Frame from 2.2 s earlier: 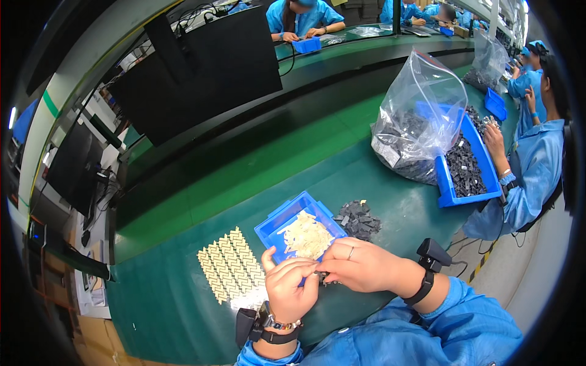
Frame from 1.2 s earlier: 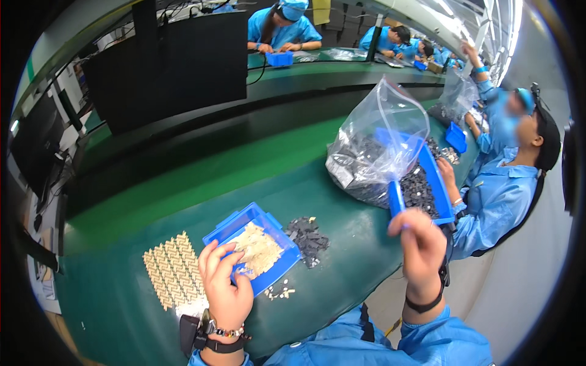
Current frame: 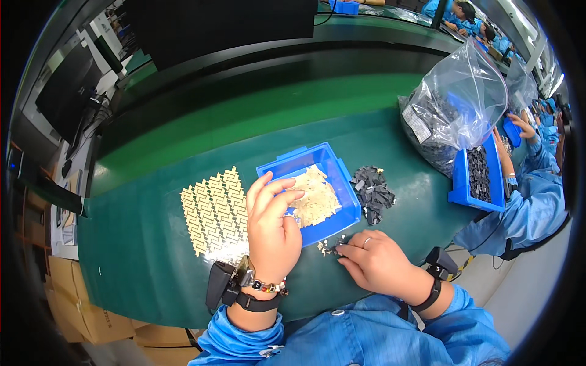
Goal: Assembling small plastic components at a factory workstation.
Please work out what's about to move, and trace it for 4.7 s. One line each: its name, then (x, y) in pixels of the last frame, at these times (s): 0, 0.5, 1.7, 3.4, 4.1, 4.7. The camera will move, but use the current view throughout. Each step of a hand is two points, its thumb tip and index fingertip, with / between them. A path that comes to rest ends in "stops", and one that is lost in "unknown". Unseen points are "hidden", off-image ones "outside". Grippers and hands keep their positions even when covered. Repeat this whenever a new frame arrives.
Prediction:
thin black adhesive strip: (337, 249) hidden (337, 241) (313, 211) (302, 204) (314, 217)
left hand: (278, 216)/(299, 196) (283, 217)/(299, 197) (329, 251)/(331, 243) (310, 221)/(312, 220) (296, 209)/(296, 210) (307, 217)/(306, 217)
right hand: (343, 263)/(338, 252) (335, 251)/(333, 247) (342, 251)/(337, 234) (326, 224)/(318, 216) (338, 204)/(333, 199) (325, 216)/(322, 213)

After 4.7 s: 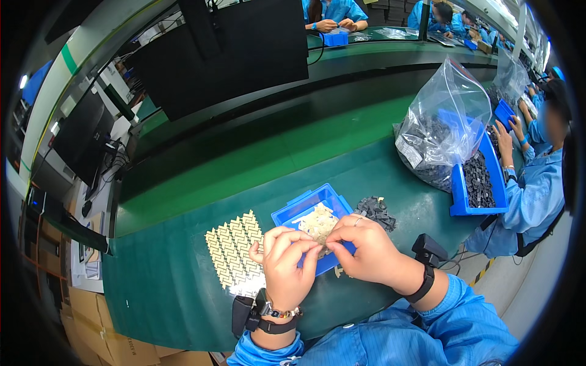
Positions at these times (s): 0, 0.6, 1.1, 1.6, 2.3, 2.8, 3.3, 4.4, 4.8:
thin black adhesive strip: (324, 247) (324, 247) (313, 240) (321, 252) (322, 238) (325, 239) (326, 238) hidden hidden
right hand: (333, 246)/(330, 244) (332, 251)/(326, 250) (343, 241)/(335, 237) (336, 253)/(338, 243) (362, 234)/(361, 231) (391, 220)/(387, 197) (385, 221)/(382, 194) (343, 251)/(343, 246) (342, 251)/(340, 253)

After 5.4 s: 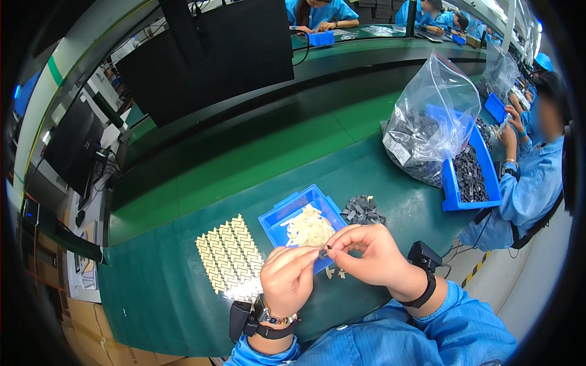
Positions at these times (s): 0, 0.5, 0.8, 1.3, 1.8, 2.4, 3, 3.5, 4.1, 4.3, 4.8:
small black plastic housing: (325, 252) (325, 253) (326, 253) (322, 260) (322, 267) hidden hidden hidden hidden hidden hidden
thin black adhesive strip: hidden hidden hidden hidden hidden hidden (346, 270) (341, 272) (345, 274) (339, 264) (316, 254)
left hand: (311, 257)/(316, 252) (310, 255)/(315, 252) (313, 256)/(317, 253) (311, 259)/(315, 256) (310, 260)/(312, 257) (325, 265)/(307, 275) (289, 245)/(288, 254) (300, 245)/(298, 243) (306, 249)/(304, 245) (320, 258)/(318, 253) (315, 259)/(313, 257)
right hand: (328, 254)/(328, 252) (329, 256)/(328, 253) (328, 257)/(328, 254) (329, 264)/(328, 248) (325, 274)/(318, 260) (421, 202)/(427, 196) (375, 235)/(370, 228) (345, 277)/(342, 269) (352, 276)/(349, 273) (344, 274)/(340, 270) (323, 260)/(318, 254)

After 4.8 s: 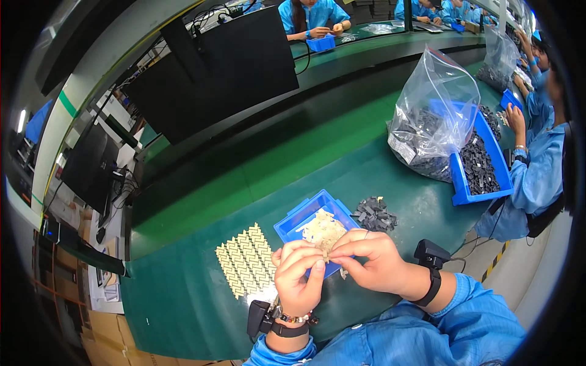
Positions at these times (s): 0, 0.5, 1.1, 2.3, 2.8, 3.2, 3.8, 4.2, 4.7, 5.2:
left hand: (327, 261)/(325, 260) (320, 258)/(320, 261) (324, 258)/(325, 259) (305, 242)/(306, 242) (310, 241)/(313, 237) (312, 247)/(314, 243) (322, 253)/(324, 255) (325, 254)/(326, 256) (327, 255)/(328, 258) (330, 255)/(328, 253)
right hand: (335, 261)/(329, 256) (333, 260)/(326, 256) (335, 258)/(328, 254) (335, 247)/(332, 243) (321, 243)/(319, 237) (329, 245)/(327, 240) (332, 251)/(328, 250) (334, 257)/(332, 253) (337, 259)/(336, 256) (343, 251)/(341, 250)

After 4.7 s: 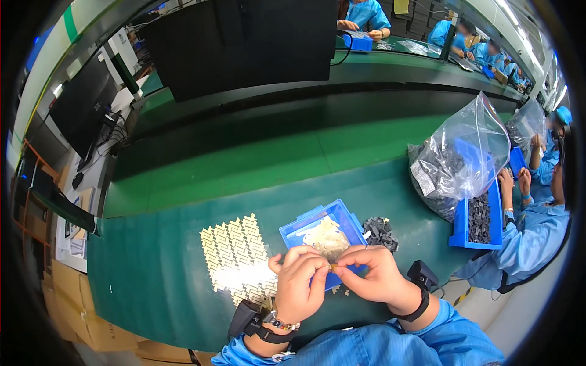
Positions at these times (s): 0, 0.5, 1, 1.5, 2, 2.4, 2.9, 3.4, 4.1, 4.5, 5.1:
left hand: (326, 266)/(325, 270) (329, 268)/(328, 265) (331, 269)/(330, 266) (319, 264)/(320, 264) (326, 274)/(329, 265) (326, 278)/(330, 269) (332, 283)/(333, 269) (327, 290)/(331, 278) (326, 281)/(328, 272) (320, 277)/(324, 272) (317, 278)/(324, 273)
right hand: (336, 273)/(335, 269) (342, 266)/(340, 264) (340, 269)/(337, 267) (358, 261)/(357, 260) (349, 270)/(347, 265) (342, 271)/(342, 261) (348, 277)/(348, 272) (385, 223)/(381, 207) (340, 286)/(349, 266) (344, 279)/(341, 277) (341, 280)/(338, 278)

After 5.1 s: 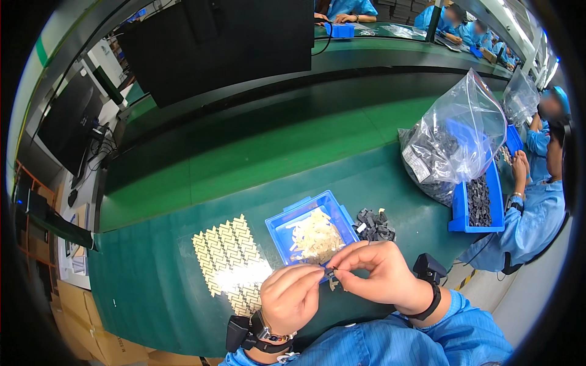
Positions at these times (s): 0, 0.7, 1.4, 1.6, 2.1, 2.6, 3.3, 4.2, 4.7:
small black plastic housing: (330, 273) (318, 274) (317, 285) (315, 287) hidden hidden hidden hidden hidden
left hand: (313, 277)/(319, 271) (308, 278)/(313, 275) (307, 279)/(313, 276) (305, 279)/(310, 274) (321, 285)/(315, 287) (313, 274)/(311, 274) (317, 271)/(315, 270) (319, 271)/(318, 271) (326, 275)/(324, 272)
right hand: (337, 277)/(333, 275) (323, 277)/(325, 275) (323, 295)/(318, 282) (319, 296)/(317, 282) (381, 269)/(388, 259) (487, 201)/(485, 196) (353, 290)/(350, 280) (357, 286)/(356, 280) (360, 285)/(354, 282)

